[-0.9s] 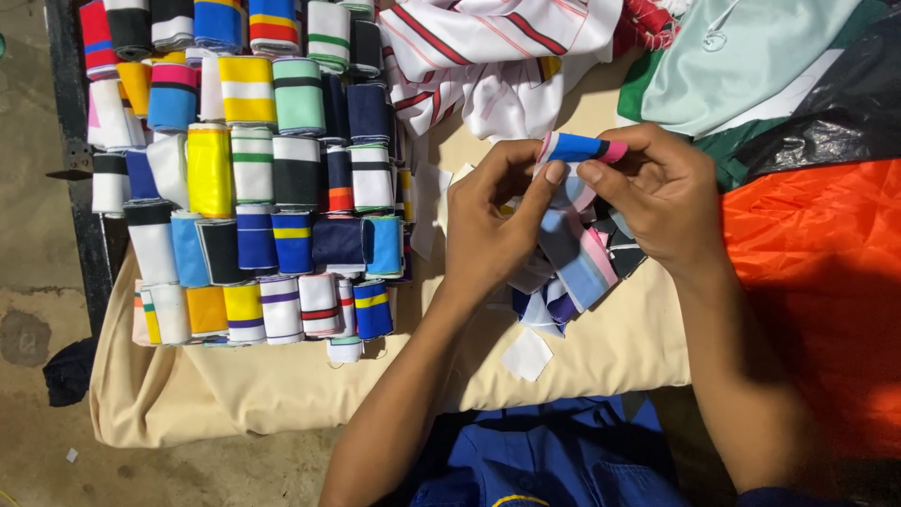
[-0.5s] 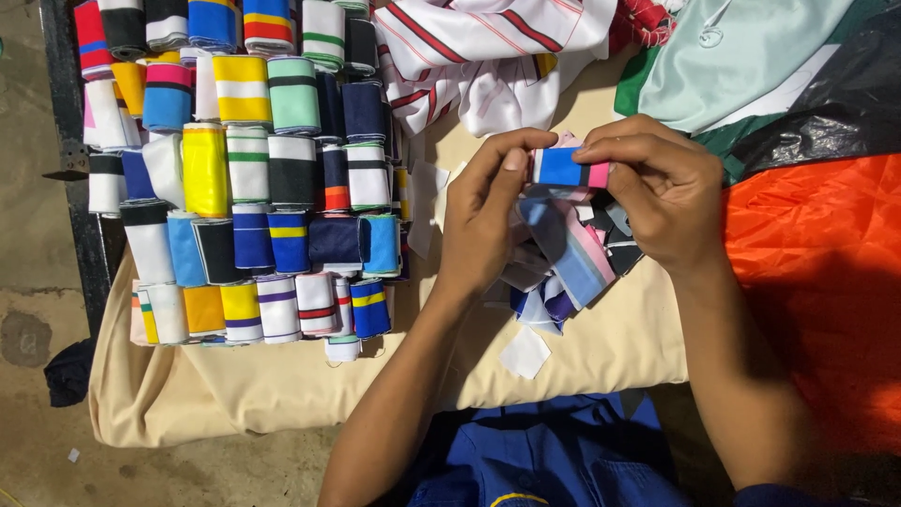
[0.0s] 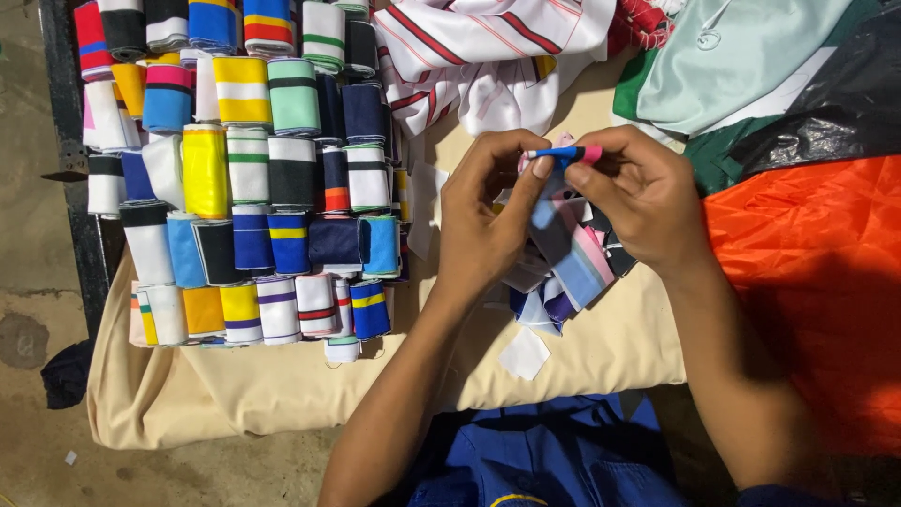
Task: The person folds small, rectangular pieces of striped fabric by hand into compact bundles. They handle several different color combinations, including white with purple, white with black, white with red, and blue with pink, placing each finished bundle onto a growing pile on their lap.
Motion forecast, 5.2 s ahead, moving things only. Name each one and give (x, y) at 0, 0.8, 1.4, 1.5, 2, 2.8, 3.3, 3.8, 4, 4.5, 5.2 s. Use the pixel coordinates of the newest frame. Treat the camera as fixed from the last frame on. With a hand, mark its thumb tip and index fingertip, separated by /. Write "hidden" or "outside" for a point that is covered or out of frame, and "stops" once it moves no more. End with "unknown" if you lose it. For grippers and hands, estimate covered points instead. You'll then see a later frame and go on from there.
left hand: (547, 158)/(543, 135) (550, 162)/(545, 136) (546, 166)/(553, 142) (534, 168)/(557, 151) (545, 163)/(544, 134) (509, 164)/(552, 150) (549, 176)/(551, 153) (518, 169)/(559, 142) (540, 166)/(549, 143) (545, 167)/(550, 145) (561, 180)/(573, 146)
right hand: (573, 170)/(573, 149) (609, 161)/(586, 115) (589, 162)/(590, 142) (604, 161)/(595, 147) (584, 165)/(582, 147) (611, 170)/(589, 135) (585, 160)/(582, 144) (605, 163)/(590, 137) (607, 161)/(580, 122) (582, 164)/(584, 144) (583, 158)/(568, 139)

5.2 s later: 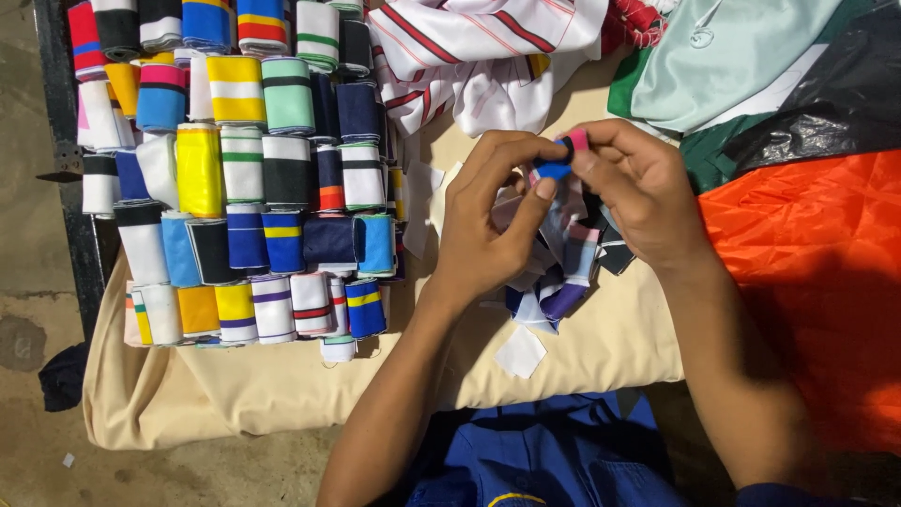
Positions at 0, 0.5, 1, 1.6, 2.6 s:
left hand: (554, 177)/(565, 143) (555, 177)/(521, 112) (540, 161)/(548, 131) (544, 169)/(544, 150) (514, 158)/(545, 142)
right hand: (577, 156)/(561, 137) (562, 168)/(562, 146) (582, 152)/(581, 134) (609, 162)/(583, 112) (583, 160)/(575, 154)

